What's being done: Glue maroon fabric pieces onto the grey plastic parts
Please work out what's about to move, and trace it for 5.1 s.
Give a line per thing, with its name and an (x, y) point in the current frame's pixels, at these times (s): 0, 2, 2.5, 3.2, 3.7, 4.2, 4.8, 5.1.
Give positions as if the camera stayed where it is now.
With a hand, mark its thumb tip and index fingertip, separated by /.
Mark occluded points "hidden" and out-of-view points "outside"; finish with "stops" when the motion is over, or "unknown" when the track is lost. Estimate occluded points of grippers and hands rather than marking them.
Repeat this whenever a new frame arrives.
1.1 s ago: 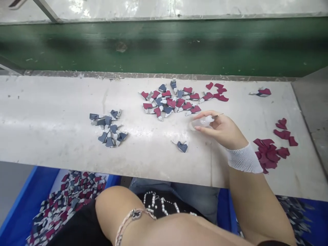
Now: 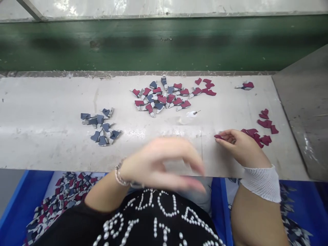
maroon fabric piece: (219, 137) (212, 133) (212, 133) (213, 135) (208, 144) (189, 144) (186, 146) (182, 141)

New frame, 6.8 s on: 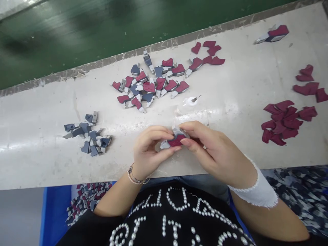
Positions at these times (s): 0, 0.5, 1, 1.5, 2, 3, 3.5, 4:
clear glue bottle with needle tip: (189, 104) (189, 104) (189, 104) (189, 104) (189, 104) (284, 163) (199, 124) hidden
grey plastic part: (173, 139) (181, 147) (178, 147) (180, 151) (119, 85) stops
maroon fabric piece: (176, 141) (182, 152) (179, 153) (143, 110) (120, 83) stops
grey plastic part: (91, 118) (91, 118) (91, 118) (91, 118) (91, 118) (167, 138) (170, 138) (175, 147)
left hand: (181, 149)/(174, 136) (185, 155)/(177, 152) (187, 161)/(174, 154) (186, 157)/(182, 153) (120, 96)/(130, 96) (179, 145)/(173, 135) (184, 152)/(176, 130) (184, 163)/(175, 144)
right hand: (182, 138)/(178, 138) (189, 148)/(179, 147) (186, 150)/(173, 144) (185, 151)/(171, 148) (194, 117)/(198, 106) (259, 171)/(238, 133) (214, 136)/(195, 117) unknown

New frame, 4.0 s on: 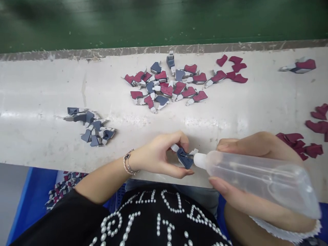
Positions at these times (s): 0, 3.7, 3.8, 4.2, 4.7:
clear glue bottle with needle tip: hidden (243, 155) (227, 149) (201, 131) (199, 132)
grey plastic part: (184, 157) (179, 151) (179, 151) (177, 152) (176, 158)
left hand: (191, 175)/(185, 154) (193, 175)/(177, 148) (193, 174)/(176, 148) (190, 174)/(174, 148) (191, 183)/(173, 155)

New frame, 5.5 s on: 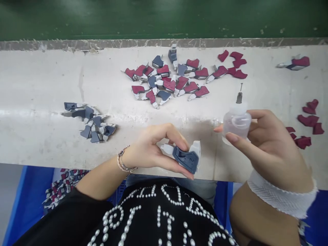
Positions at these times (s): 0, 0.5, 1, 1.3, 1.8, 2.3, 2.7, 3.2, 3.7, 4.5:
clear glue bottle with needle tip: (237, 124) (209, 124) stops
grey plastic part: (184, 158) (187, 150) (192, 154) (192, 151) (192, 143) (191, 142) (192, 145) (194, 145) (195, 147) (201, 146)
maroon fabric piece: hidden hidden (285, 130) (289, 127) (228, 162) (196, 151) (198, 146) (199, 148) (200, 149) (200, 153)
maroon fabric piece: hidden hidden (273, 128) (261, 125) stops
left hand: (190, 187)/(182, 153) (191, 164)/(186, 148) (195, 162)/(191, 150) (196, 160)/(189, 147) (198, 154)/(188, 141) (197, 148)/(192, 140) (201, 157)/(197, 143) (202, 160)/(198, 147) (203, 162)/(197, 149) (197, 154)/(195, 144)
right hand: (224, 134)/(233, 120) (224, 134)/(233, 120) (270, 129)/(273, 125) (281, 126)/(276, 125) (230, 160)/(224, 146) (201, 148)/(198, 147) (200, 145)/(205, 148) (202, 149)/(202, 138) (201, 146)/(198, 144) (199, 151)/(194, 145)

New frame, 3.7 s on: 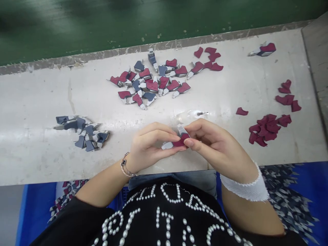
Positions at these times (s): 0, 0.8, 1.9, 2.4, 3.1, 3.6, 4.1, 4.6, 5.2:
clear glue bottle with needle tip: (191, 116) (191, 116) (191, 116) (191, 116) (191, 116) (210, 121) (247, 123) (226, 143) (213, 142)
grey plastic part: (177, 139) (185, 138) (181, 140) (150, 132) (109, 102) stops
maroon fabric piece: (181, 140) (184, 145) (181, 146) (153, 130) (109, 99) stops
grey plastic part: hidden hidden hidden hidden (87, 135) (117, 119) (166, 132) (167, 132) (172, 139)
left hand: (187, 152)/(179, 141) (184, 147)/(181, 138) (181, 147)/(178, 143) (159, 136)/(148, 139) (97, 128)/(91, 124) (107, 110)/(113, 108) (167, 127)/(171, 121) (175, 150)/(174, 119) (178, 158)/(181, 123)
right hand: (183, 138)/(182, 137) (183, 143)/(179, 138) (183, 150)/(179, 144) (205, 187)/(195, 160) (199, 127)/(206, 101) (201, 127)/(207, 110) (247, 135)/(223, 117) (195, 149)/(204, 130) (181, 146)/(197, 135)

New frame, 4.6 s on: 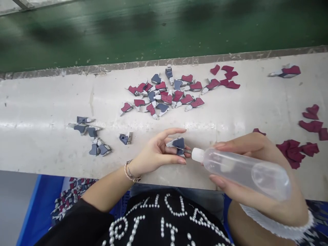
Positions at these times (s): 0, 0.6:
clear glue bottle with needle tip: (243, 171) (230, 168)
grey plastic part: (178, 146) (183, 154)
left hand: (185, 165)/(186, 133) (188, 174)/(193, 139)
right hand: (208, 170)/(219, 153) (193, 165)/(211, 156)

